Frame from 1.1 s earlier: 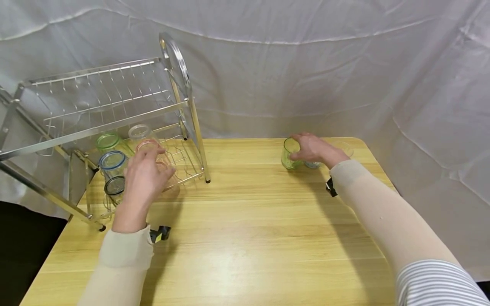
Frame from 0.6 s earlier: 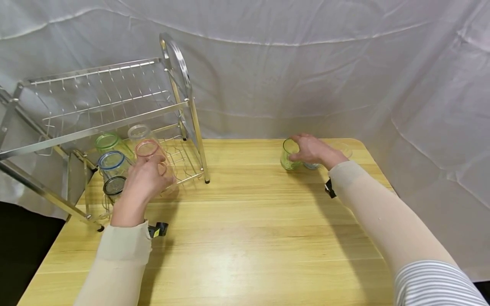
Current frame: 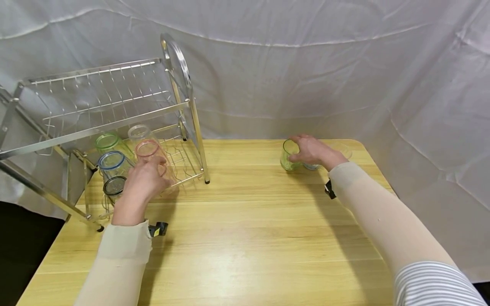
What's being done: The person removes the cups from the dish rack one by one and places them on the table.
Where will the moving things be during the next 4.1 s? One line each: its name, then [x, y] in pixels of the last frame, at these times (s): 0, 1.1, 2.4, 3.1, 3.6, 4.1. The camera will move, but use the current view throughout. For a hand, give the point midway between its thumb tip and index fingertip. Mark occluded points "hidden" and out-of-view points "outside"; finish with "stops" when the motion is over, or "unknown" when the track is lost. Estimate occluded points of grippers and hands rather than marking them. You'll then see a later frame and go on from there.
small pink cup: [164, 178] [161, 168] [228, 176] [240, 177] [243, 181] [244, 180]
left hand: [169, 172] [163, 165] [223, 176] [236, 179] [240, 181] [240, 181]
right hand: [291, 148] [290, 148] [279, 146] [255, 171] [252, 175] [252, 176]

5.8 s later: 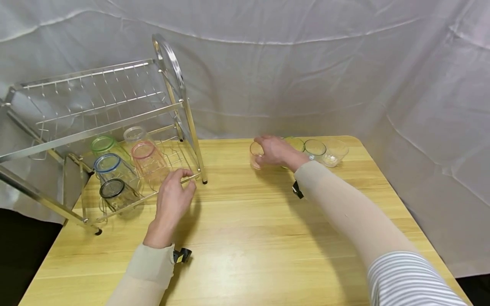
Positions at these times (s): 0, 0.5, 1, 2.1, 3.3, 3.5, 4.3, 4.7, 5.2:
left hand: [194, 178] [194, 178] [194, 179] [194, 179] [162, 151] [159, 152] [153, 147] [153, 154] [153, 156]
right hand: [256, 148] [258, 149] [257, 148] [270, 134] [267, 155] [266, 157] [264, 162] stops

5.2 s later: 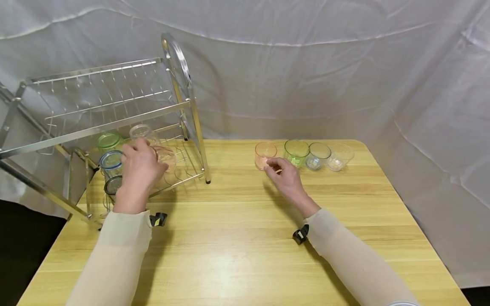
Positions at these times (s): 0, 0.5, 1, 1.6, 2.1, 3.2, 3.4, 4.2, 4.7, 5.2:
large pink cup: [159, 159] [170, 159] [198, 175] [231, 180] [240, 184] [263, 180] [267, 179] stops
left hand: [157, 155] [166, 162] [197, 176] [226, 178] [237, 183] [202, 174] [198, 175] [199, 178] stops
right hand: [268, 166] [267, 167] [264, 171] [253, 176] [252, 177] [267, 171] stops

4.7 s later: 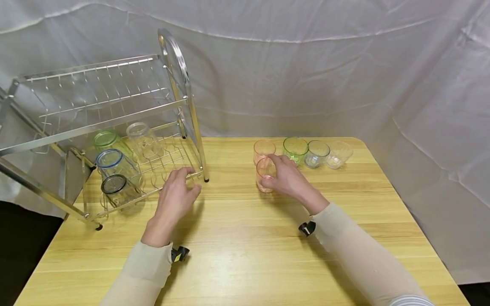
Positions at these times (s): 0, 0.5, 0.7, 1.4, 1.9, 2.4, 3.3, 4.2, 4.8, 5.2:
large clear cup: [145, 142] [145, 142] [145, 142] [145, 142] [146, 141] [147, 142] [148, 143] [156, 146] [165, 159] [181, 170]
left hand: [198, 177] [198, 177] [197, 175] [166, 138] [154, 130] [149, 130] [148, 132] [155, 140] [163, 157] [179, 168]

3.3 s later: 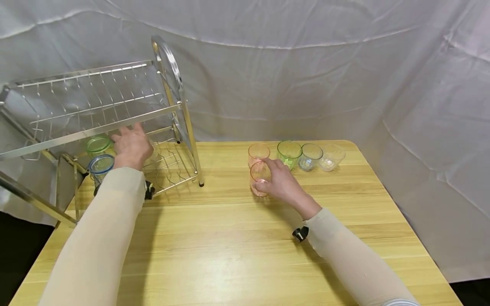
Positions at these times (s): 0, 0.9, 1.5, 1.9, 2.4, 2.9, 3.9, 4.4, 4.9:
large clear cup: [142, 148] [150, 150] [158, 163] [174, 174] [215, 181] [236, 186] [252, 189] [284, 191] [296, 183]
left hand: [142, 137] [149, 144] [157, 161] [173, 173] [211, 181] [231, 186] [239, 191] [196, 180] [186, 184]
right hand: [259, 172] [259, 171] [260, 171] [263, 169] [271, 163] [261, 171] [262, 182] [289, 180] [296, 173]

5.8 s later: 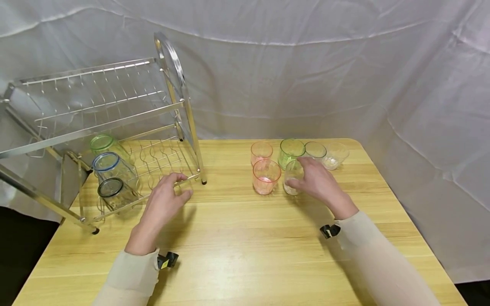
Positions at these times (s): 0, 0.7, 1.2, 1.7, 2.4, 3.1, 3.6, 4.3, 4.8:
smoky gray cup: [119, 195] [119, 195] [119, 195] [119, 195] [118, 193] [122, 188] [134, 181] [181, 179] [214, 186]

